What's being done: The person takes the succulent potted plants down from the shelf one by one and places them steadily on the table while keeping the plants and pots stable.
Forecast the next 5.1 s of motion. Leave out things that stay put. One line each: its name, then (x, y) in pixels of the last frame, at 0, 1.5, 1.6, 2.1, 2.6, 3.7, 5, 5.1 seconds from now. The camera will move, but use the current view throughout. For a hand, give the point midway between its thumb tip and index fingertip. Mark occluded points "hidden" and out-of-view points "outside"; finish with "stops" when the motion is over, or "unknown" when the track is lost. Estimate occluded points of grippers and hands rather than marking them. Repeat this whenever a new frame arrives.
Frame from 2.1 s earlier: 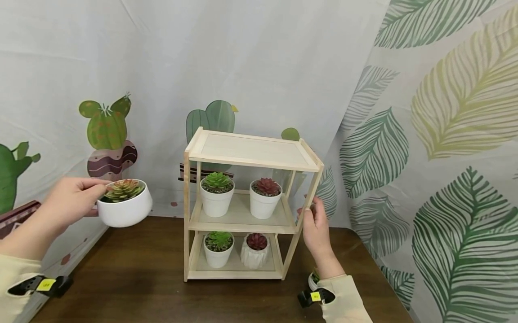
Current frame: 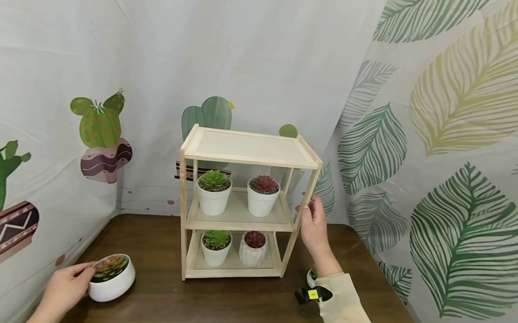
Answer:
left hand: (91, 262) (90, 264) (90, 265) (91, 264) (89, 262) (94, 251) (151, 213) (155, 210)
right hand: (298, 199) (298, 199) (297, 199) (298, 199) (297, 199) (297, 199) (288, 191) (284, 188)

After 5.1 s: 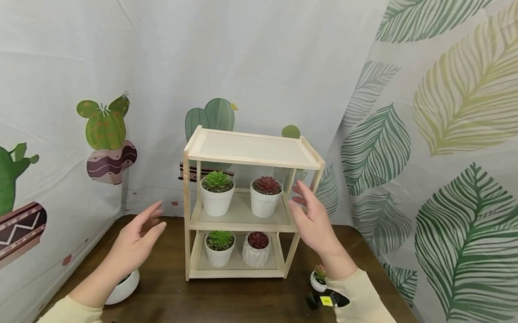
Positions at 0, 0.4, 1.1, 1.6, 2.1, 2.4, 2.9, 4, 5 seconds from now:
left hand: (159, 210) (176, 197) (181, 180) stops
right hand: (287, 189) (276, 176) (269, 175) (268, 178) stops

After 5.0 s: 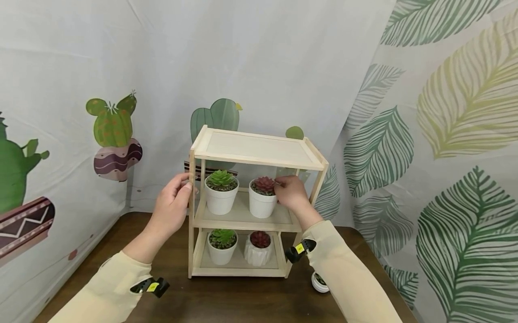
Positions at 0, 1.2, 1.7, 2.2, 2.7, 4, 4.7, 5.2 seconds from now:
red succulent in smooth white tapered pot: (263, 197) (263, 199) (265, 200) (265, 199) (264, 200) (272, 215) (283, 228) (299, 239)
right hand: (269, 180) (269, 181) (269, 182) (270, 180) (269, 180) (275, 193) (284, 204) (299, 216)

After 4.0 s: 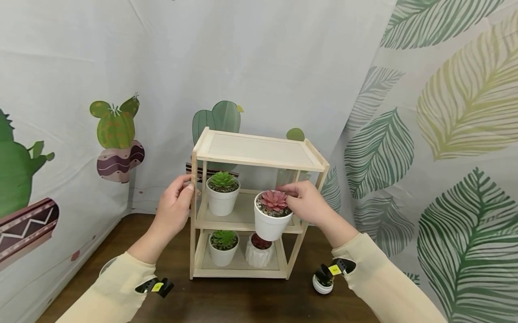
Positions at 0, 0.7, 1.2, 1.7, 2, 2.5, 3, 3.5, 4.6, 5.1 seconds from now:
red succulent in smooth white tapered pot: (273, 216) (283, 229) (298, 239) (314, 251) (323, 254) (336, 259) (346, 271) (347, 282) (346, 290) (346, 290)
right hand: (276, 194) (285, 205) (300, 217) (317, 231) (327, 236) (343, 243) (355, 256) (355, 269) (354, 279) (354, 278)

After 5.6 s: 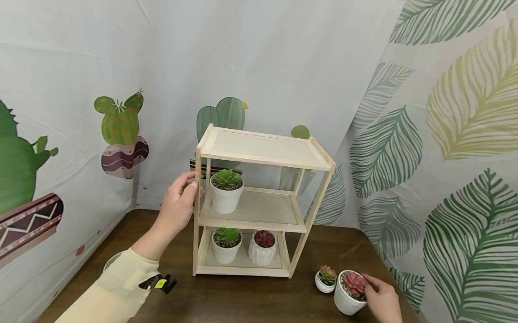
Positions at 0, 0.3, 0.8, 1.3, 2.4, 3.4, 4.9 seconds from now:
green succulent in white tapered pot: (227, 191) (227, 191) (227, 191) (227, 191) (227, 191) (231, 191) (243, 194)
left hand: (194, 176) (194, 177) (195, 176) (194, 176) (214, 188) (216, 174) (227, 175)
right hand: (359, 278) (359, 277) (361, 269) (357, 246) (325, 204) (317, 193) (311, 195)

